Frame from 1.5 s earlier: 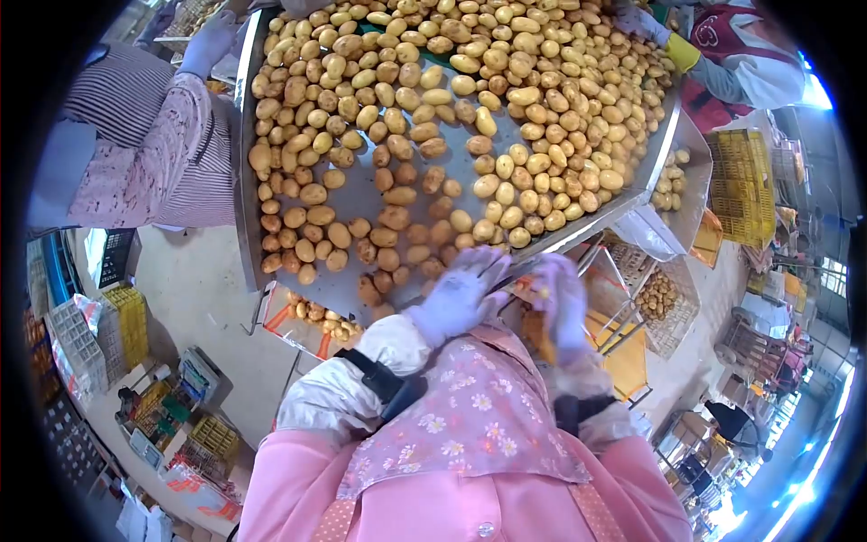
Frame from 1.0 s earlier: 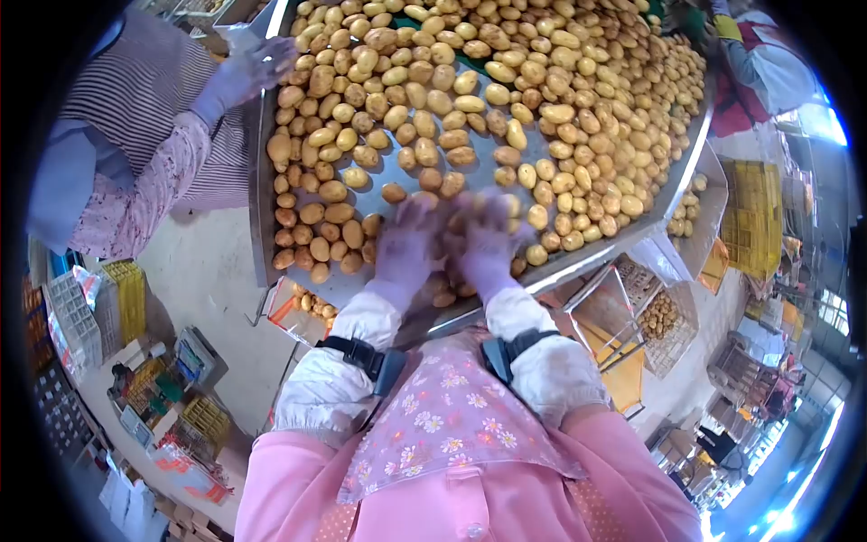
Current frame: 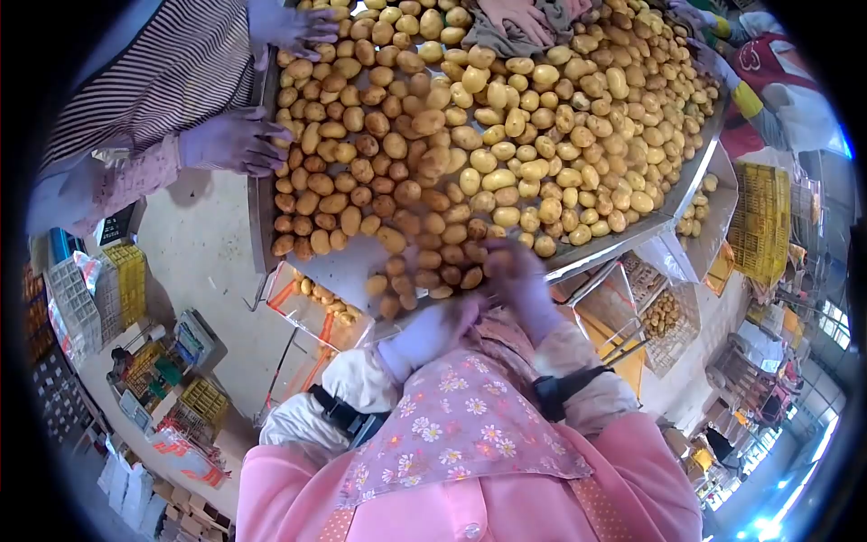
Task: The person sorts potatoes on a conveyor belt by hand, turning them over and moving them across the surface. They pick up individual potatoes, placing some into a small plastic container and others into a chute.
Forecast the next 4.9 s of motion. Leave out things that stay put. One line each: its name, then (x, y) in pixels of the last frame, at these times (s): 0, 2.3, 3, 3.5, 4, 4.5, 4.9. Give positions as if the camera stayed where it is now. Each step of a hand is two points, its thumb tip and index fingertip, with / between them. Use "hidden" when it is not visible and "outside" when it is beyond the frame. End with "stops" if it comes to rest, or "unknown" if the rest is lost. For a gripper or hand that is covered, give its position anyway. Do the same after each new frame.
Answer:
left hand: (463, 301)/(479, 292) (458, 285)/(464, 250) (360, 195)/(353, 166) (434, 296)/(432, 255) (364, 198)/(366, 172) (428, 296)/(434, 272) (353, 201)/(348, 174)
right hand: (492, 260)/(491, 245) (560, 239)/(559, 228) (540, 264)/(538, 249) (496, 210)/(508, 183) (412, 135)/(418, 99) (454, 283)/(445, 254) (467, 163)/(490, 127)

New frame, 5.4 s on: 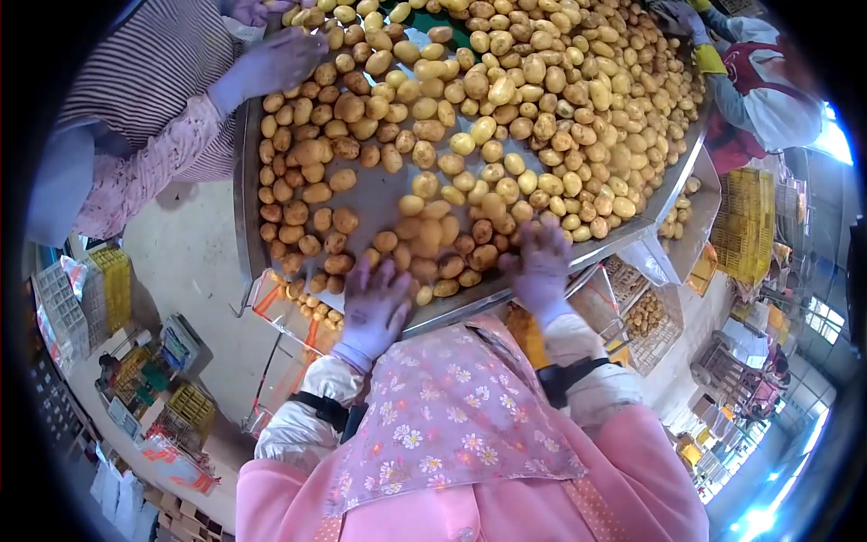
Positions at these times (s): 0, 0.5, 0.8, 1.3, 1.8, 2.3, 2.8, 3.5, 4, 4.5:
left hand: (398, 304)/(402, 274) (293, 258)/(288, 229) (308, 268)/(308, 242) (452, 289)/(464, 271) (298, 205)/(291, 176) (403, 299)/(412, 264) (322, 265)/(317, 236) (453, 315)/(444, 259) (337, 288)/(329, 261) (292, 217)/(281, 199)
right hand: (512, 257)/(523, 227) (462, 223)/(453, 204) (489, 248)/(492, 222) (513, 230)/(531, 200) (424, 134)/(441, 101) (485, 247)/(503, 206) (480, 174)/(495, 141) (458, 267)/(453, 243) (410, 214)/(407, 204) (559, 325)/(575, 304)

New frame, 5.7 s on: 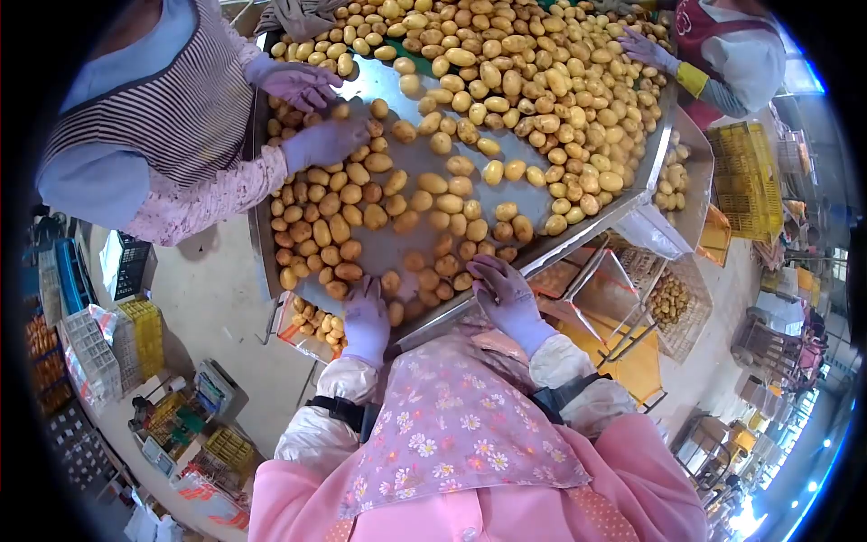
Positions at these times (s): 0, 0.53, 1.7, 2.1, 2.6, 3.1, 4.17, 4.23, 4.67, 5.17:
clear orange-striped bag on wire frame: hidden hidden hidden hidden hidden hidden (326, 450) (326, 450) (326, 450) (340, 430)
left hand: (380, 299)/(380, 278) (399, 285)/(398, 260) (418, 301)/(420, 271) (439, 292)/(443, 267) (319, 230)/(317, 208) (393, 238)/(394, 231) (376, 459)/(378, 453) (377, 466)/(381, 459) (360, 478)/(362, 473) (395, 434)/(395, 433)
right hand: (479, 288)/(474, 265) (664, 277)/(674, 269) (551, 293)/(551, 278) (474, 241)/(483, 208) (422, 180)/(422, 146) (494, 264)/(494, 241) (373, 330)/(355, 307) (368, 357)/(349, 340) (369, 360)/(368, 343) (367, 358)/(366, 345)

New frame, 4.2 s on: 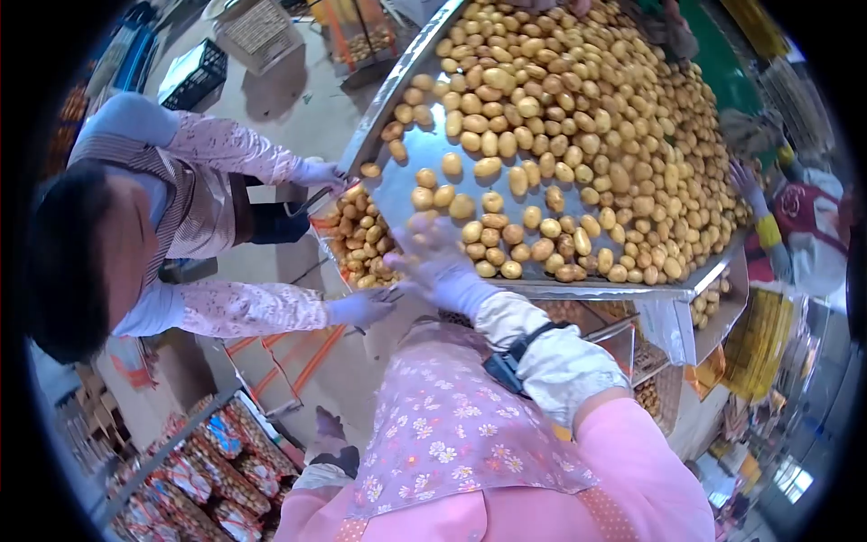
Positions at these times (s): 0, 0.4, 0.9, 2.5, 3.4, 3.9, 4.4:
clear orange-striped bag on wire frame: (284, 360) (284, 360) (305, 346) (352, 247) (339, 234) (333, 229) (333, 229)
left hand: (311, 403)/(317, 399) (285, 405)/(288, 403) (346, 383)/(347, 382) (389, 293)/(408, 293) (504, 127)/(515, 113) (537, 233)/(546, 215) (463, 189)/(472, 173)
right hand: (408, 283)/(400, 256) (401, 289)/(405, 274) (400, 285)/(404, 274) (494, 295)/(487, 262) (539, 246)/(548, 215) (580, 251)/(570, 239) (477, 238)/(484, 230)

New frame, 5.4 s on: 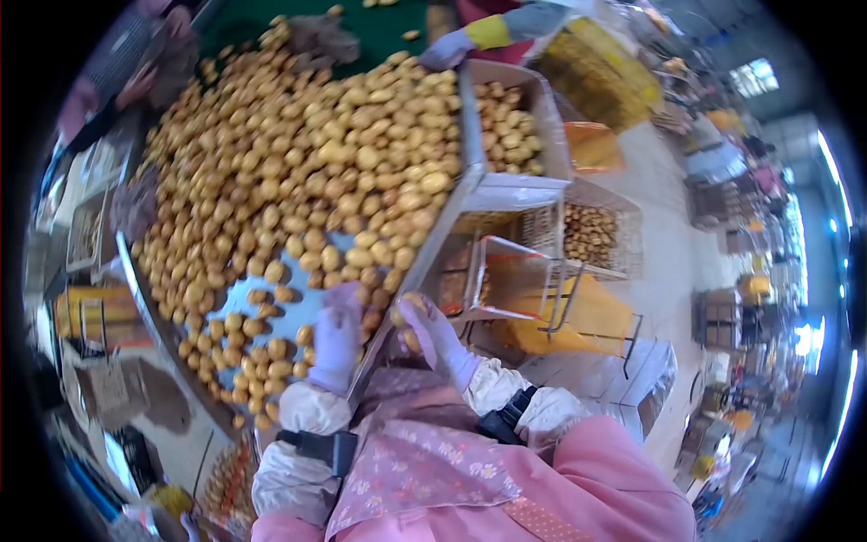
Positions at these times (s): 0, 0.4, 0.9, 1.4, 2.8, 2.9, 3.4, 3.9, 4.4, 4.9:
handful of yellow potatoes: (409, 317) (591, 262) (745, 232) hidden hidden hidden hidden hidden hidden hidden
left hand: (349, 303)/(356, 291) (333, 320)/(327, 291) (275, 410)/(267, 390) (300, 382)/(275, 372) (291, 411)/(284, 399) (255, 407)/(249, 397) (279, 395)/(266, 379) (265, 406)/(251, 391) (305, 408)/(290, 391) (249, 359)/(231, 353)
right hand: (402, 305)/(398, 304) (565, 261)/(582, 232) (747, 224)/(762, 221) (544, 261)/(556, 240) (339, 324)/(315, 303) (290, 296)/(275, 265) (336, 303)/(321, 273) (342, 310)/(320, 295) (309, 345)/(299, 342) (417, 269)/(412, 243)

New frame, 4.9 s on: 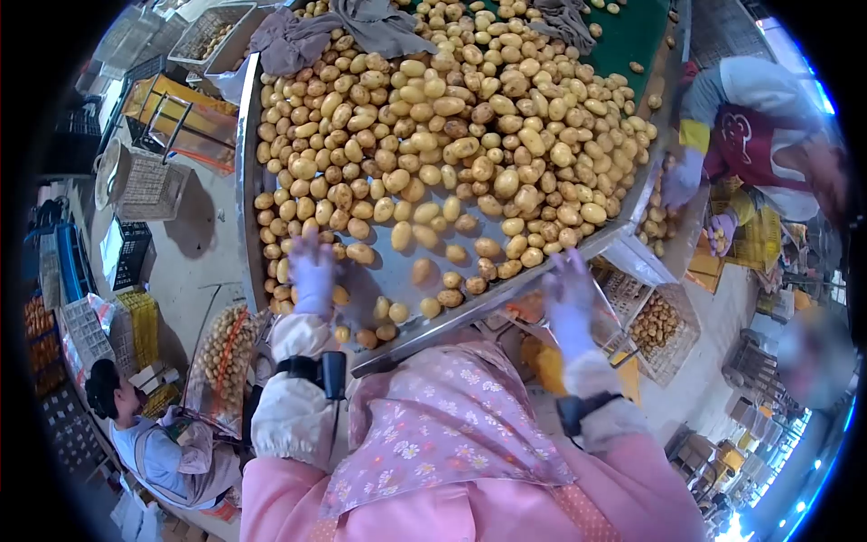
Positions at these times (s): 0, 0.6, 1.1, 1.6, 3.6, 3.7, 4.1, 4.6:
left hand: (327, 249)/(311, 232) (270, 221)/(264, 204) (391, 333)/(399, 304) (287, 237)/(283, 222) (346, 321)/(341, 295) (345, 325)/(335, 298) (395, 304)/(398, 275) (371, 281)/(374, 256)
right hand: (544, 279)/(553, 255) (322, 177)/(328, 141) (424, 284)/(422, 248) (372, 213)/(369, 207) (512, 279)/(507, 272) (615, 298)/(619, 291) (445, 261)/(451, 239) (501, 275)/(507, 254)

